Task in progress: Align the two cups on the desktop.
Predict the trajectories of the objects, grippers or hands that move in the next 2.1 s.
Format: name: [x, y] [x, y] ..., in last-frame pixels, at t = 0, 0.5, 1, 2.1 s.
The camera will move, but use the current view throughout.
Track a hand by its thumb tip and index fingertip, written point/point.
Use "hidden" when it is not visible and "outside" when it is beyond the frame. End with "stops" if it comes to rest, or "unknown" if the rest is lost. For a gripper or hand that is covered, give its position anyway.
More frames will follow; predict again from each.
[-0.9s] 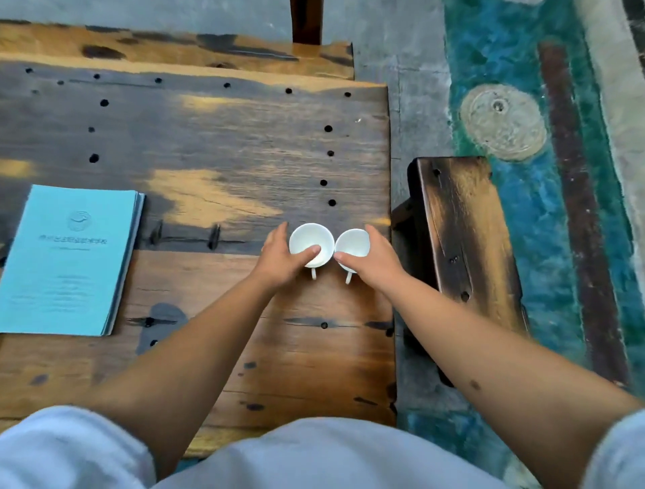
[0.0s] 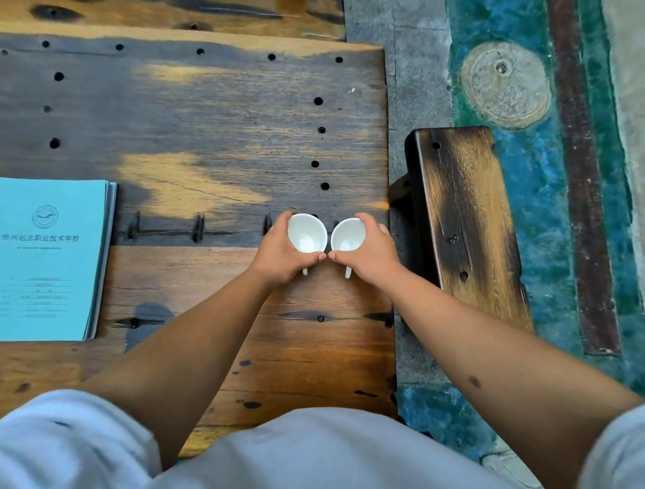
small white cup with handle: [307, 234] [293, 303] [310, 401] [322, 421]
small white cup with handle: [348, 236] [365, 302] [369, 402] [362, 424]
left hand: [324, 256]/[296, 213] [313, 326]/[281, 281] [327, 432]/[301, 376] [339, 449]/[298, 371]
right hand: [329, 253]/[354, 216] [344, 320]/[370, 277] [349, 425]/[375, 372] [341, 451]/[371, 377]

